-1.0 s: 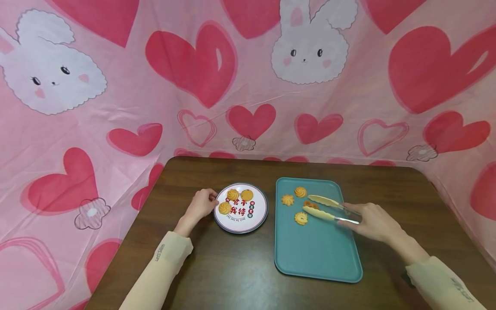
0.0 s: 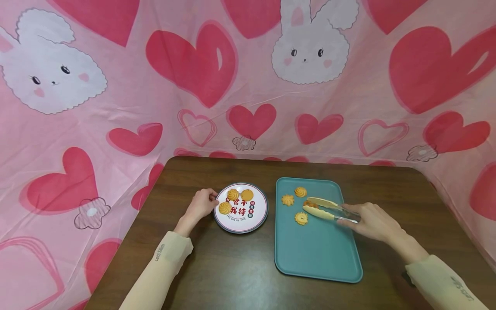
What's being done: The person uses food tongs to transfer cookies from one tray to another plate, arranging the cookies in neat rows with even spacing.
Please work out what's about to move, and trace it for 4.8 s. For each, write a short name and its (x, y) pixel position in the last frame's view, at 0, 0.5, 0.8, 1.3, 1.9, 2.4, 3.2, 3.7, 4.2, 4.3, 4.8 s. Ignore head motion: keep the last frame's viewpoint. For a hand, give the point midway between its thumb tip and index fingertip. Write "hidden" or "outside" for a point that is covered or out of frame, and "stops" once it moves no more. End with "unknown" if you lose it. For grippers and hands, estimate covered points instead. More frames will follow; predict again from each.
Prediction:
yellow-tipped metal tongs: (333, 212) (333, 211) (332, 208) (321, 201) (301, 198) (287, 198) (269, 203) (263, 206) stops
dark golden-brown cookie: (311, 205) (311, 204) (311, 202) (298, 195) (279, 193) (266, 196) (249, 202) (243, 205) stops
right hand: (342, 217) (341, 217) (341, 214) (328, 206) (308, 202) (294, 202) (274, 207) (267, 209) stops

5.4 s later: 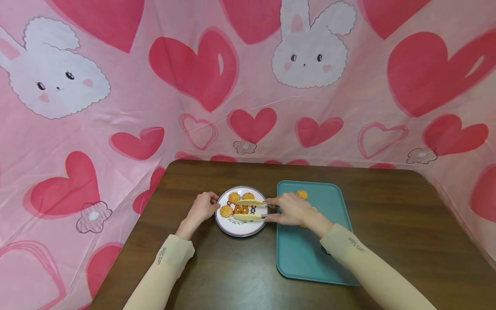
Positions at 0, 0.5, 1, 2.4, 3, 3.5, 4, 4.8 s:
yellow-tipped metal tongs: (261, 211) (270, 199) (287, 193) (324, 198) (325, 200) (325, 200) (325, 199) (314, 194)
round golden patterned cookie: (302, 195) (302, 195) (302, 195) (302, 195) (302, 195) (302, 194) (302, 192) (289, 188)
right hand: (265, 213) (275, 203) (293, 197) (329, 202) (331, 205) (331, 205) (331, 204) (320, 198)

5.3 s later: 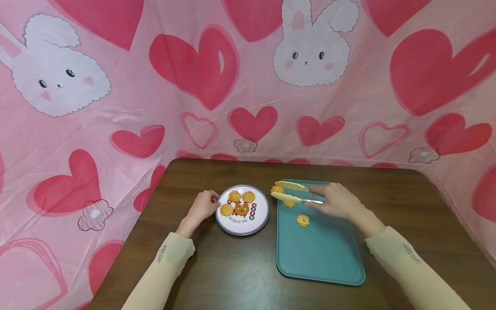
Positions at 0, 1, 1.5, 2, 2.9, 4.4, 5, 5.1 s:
yellow-tipped metal tongs: (302, 194) (283, 204) (280, 206) (279, 207) (279, 207) (311, 204) (323, 218) (324, 219)
round golden patterned cookie: (277, 189) (261, 202) (259, 205) stops
right hand: (308, 199) (289, 208) (286, 210) (285, 211) (283, 210) (317, 209) (330, 222) (331, 224)

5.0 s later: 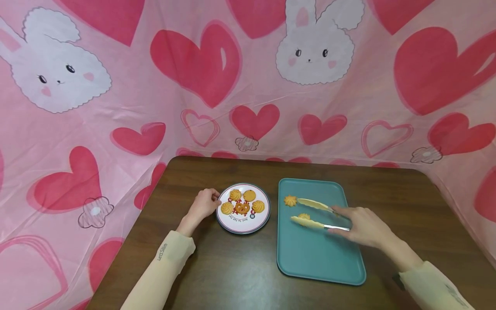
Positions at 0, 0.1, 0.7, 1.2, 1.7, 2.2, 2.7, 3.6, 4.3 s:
yellow-tipped metal tongs: (325, 218) (325, 219) (329, 224) (329, 225) (329, 225) (328, 223) (322, 217) (297, 209) (278, 209)
pale yellow face-pattern cookie: (304, 219) (304, 219) (304, 219) (304, 219) (304, 219) (303, 217) (296, 212) (272, 206) (254, 209)
right hand: (332, 221) (333, 223) (335, 228) (335, 229) (335, 229) (334, 227) (328, 222) (302, 214) (282, 214)

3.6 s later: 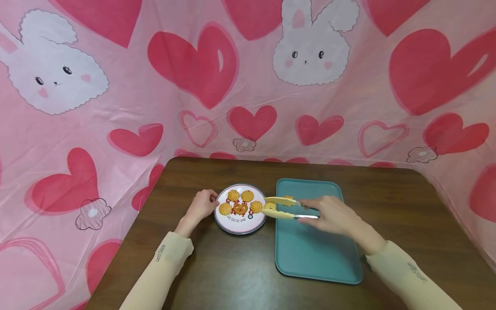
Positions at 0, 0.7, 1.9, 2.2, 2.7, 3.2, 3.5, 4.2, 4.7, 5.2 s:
yellow-tipped metal tongs: (295, 209) (275, 209) (254, 219) (253, 220) (252, 220) (252, 220) (252, 220) (252, 219) (254, 217) (271, 200)
pale yellow face-pattern cookie: (270, 207) (251, 209) (234, 220) stops
right hand: (299, 214) (279, 214) (259, 223) (256, 223) (255, 223) (255, 223) (255, 223) (255, 222) (257, 219) (275, 204)

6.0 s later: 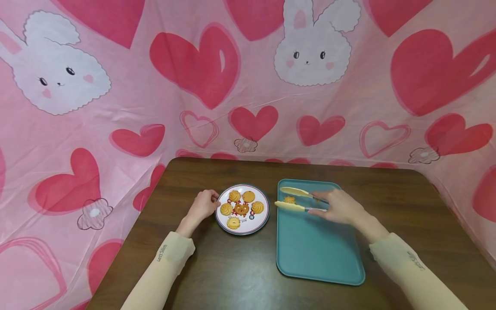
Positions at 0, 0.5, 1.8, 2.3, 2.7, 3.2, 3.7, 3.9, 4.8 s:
yellow-tipped metal tongs: (306, 201) (312, 206) (314, 206) (307, 205) (298, 205) (286, 208) (277, 216) (275, 217) (273, 218)
golden flower-shaped cookie: (290, 201) (290, 201) (289, 200) (280, 201) (272, 202) (261, 207) (251, 215) (249, 217) (249, 220)
right hand: (311, 205) (318, 209) (319, 211) (313, 209) (303, 210) (291, 212) (281, 220) (279, 221) (276, 221)

